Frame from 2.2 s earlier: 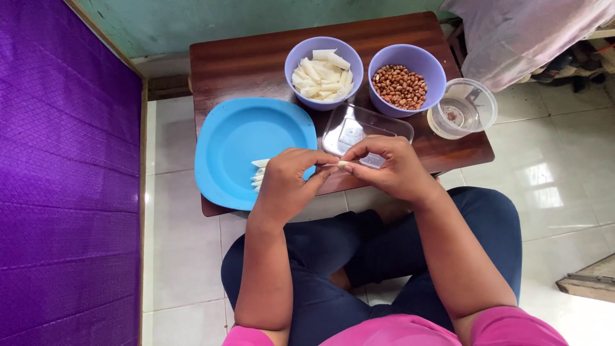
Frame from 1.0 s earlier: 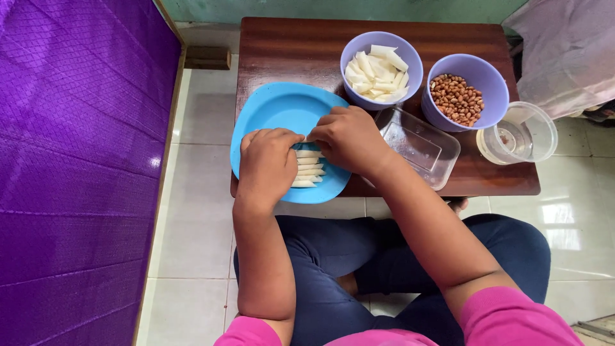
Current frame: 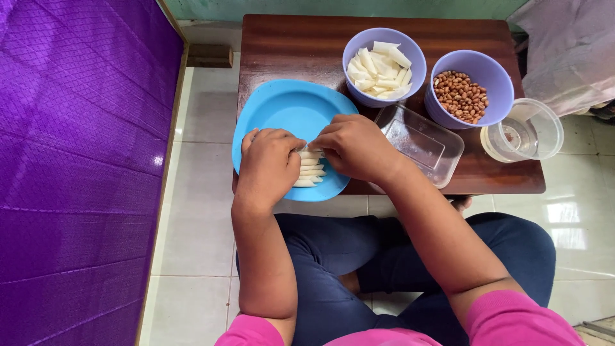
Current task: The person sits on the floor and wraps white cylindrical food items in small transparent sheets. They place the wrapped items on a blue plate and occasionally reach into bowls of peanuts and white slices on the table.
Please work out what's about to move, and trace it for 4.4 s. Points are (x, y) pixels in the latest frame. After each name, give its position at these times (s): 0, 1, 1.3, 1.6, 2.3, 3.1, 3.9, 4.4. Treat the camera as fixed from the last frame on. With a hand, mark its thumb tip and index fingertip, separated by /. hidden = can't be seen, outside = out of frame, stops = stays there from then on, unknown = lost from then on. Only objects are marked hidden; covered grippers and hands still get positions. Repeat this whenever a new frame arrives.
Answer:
left hand: (290, 153)/(305, 147) (295, 155)/(310, 145) (296, 156)/(311, 144) (297, 156)/(311, 145) (299, 153)/(313, 143) (425, 177)/(442, 140) (431, 181)/(422, 146) (487, 119)/(513, 76)
right hand: (327, 148)/(318, 149) (318, 151)/(316, 142) (318, 152)/(317, 139) (318, 151)/(317, 139) (317, 158)/(317, 137) (434, 180)/(464, 141) (454, 187)/(460, 158) (506, 102)/(510, 67)

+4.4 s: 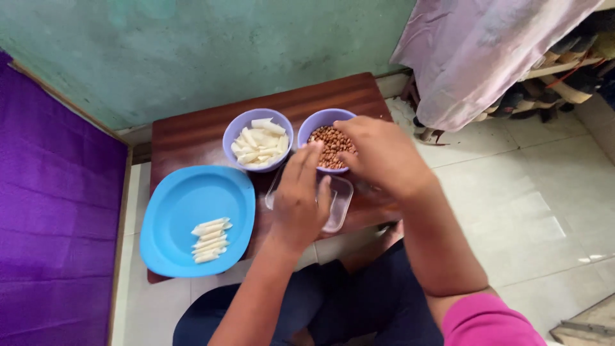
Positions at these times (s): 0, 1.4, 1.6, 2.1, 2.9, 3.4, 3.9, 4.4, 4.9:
handful of peanuts: hidden hidden hidden hidden (334, 150) (335, 146) (334, 143) (333, 130) (330, 112)
left hand: (325, 178)/(324, 142) (335, 162)/(333, 138) (336, 159)/(334, 137) (336, 157)/(334, 139) (332, 154)/(330, 144) (328, 155)/(328, 145) (328, 151)/(327, 143) (330, 144)/(329, 135) (323, 134)/(320, 124)
right hand: (346, 155)/(339, 128) (343, 157)/(339, 137) (342, 156)/(340, 138) (340, 158)/(339, 143) (339, 156)/(341, 150) (337, 152)/(338, 149) (333, 148)/(337, 146) (341, 151)/(345, 151) (337, 144)/(339, 135)

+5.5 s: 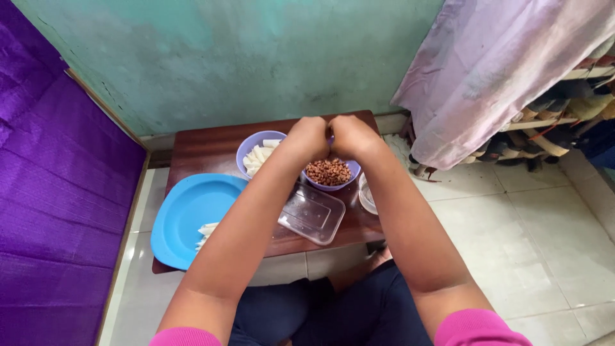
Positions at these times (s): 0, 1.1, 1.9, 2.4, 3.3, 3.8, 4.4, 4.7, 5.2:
left hand: (325, 148)/(324, 145) (324, 175)/(321, 164) (328, 160)/(325, 158) (323, 166)/(322, 166) (322, 160)/(326, 164) (326, 159)/(330, 159) (323, 172)/(326, 152) (309, 243)/(308, 220) (266, 211)/(262, 189)
right hand: (326, 152)/(329, 147) (332, 171)/(335, 164) (336, 162)/(338, 161) (335, 165)/(335, 164) (339, 159)/(340, 162) (336, 161)/(333, 158) (344, 159)/(339, 150) (329, 214)/(323, 205) (291, 197)/(289, 189)

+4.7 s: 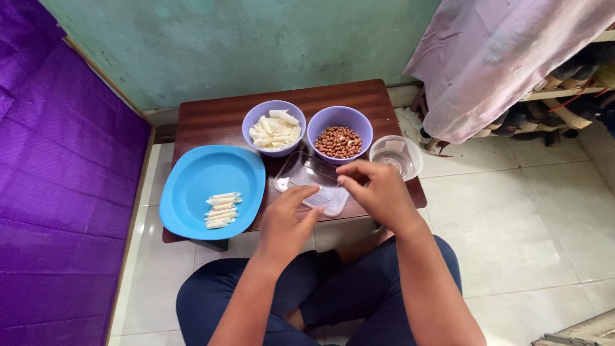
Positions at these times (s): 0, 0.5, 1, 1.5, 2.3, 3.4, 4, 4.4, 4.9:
thin white wrapper sheet: hidden hidden hidden (274, 133) (331, 195) (333, 188) (329, 190) (327, 187) (323, 177)
left hand: (322, 212)/(321, 189) (278, 180)/(274, 158) (261, 147)/(265, 134) (263, 149)/(261, 126) (323, 205)/(320, 189) (331, 209)/(320, 187) (331, 211)/(322, 189) (331, 210)/(321, 188) (327, 208)/(317, 186)
right hand: (343, 183)/(336, 174) (303, 166)/(301, 158) (283, 138)/(280, 137) (277, 138)/(276, 135) (333, 198)/(332, 193) (331, 196)/(330, 186) (334, 189)/(328, 184) (334, 191)/(330, 183) (328, 180)/(327, 175)

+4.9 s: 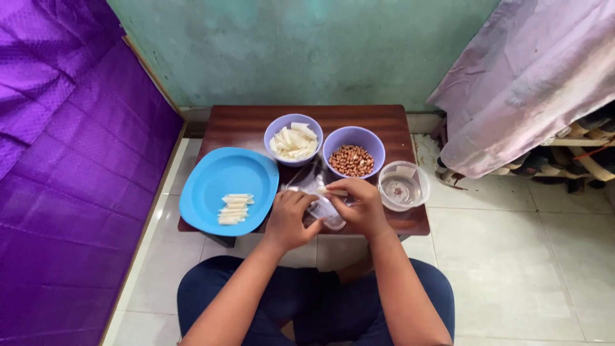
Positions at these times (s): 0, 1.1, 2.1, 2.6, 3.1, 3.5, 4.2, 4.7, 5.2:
left hand: (324, 222)/(318, 200) (317, 205)/(315, 191) (316, 199)/(314, 194) (317, 199)/(314, 194) (320, 203)/(316, 200) (316, 203)/(315, 198) stops
right hand: (327, 196)/(327, 190) (328, 196)/(327, 191) (324, 199)/(326, 192) (322, 206)/(322, 196) (324, 206)/(326, 201) (323, 207)/(324, 196) (325, 208)/(327, 202) (327, 209)/(330, 202) (329, 207)/(333, 202)

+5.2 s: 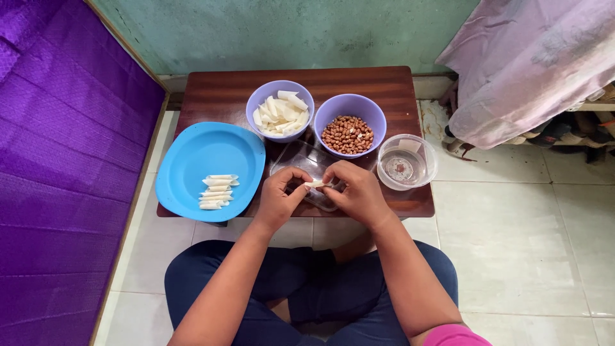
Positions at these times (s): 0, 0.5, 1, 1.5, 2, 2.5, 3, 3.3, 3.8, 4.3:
left hand: (308, 187)/(311, 185) (311, 189)/(310, 186) (308, 182)/(306, 184) (309, 181)/(302, 180) (305, 180)/(301, 177) (308, 180)/(314, 175) (309, 181)/(314, 172) stops

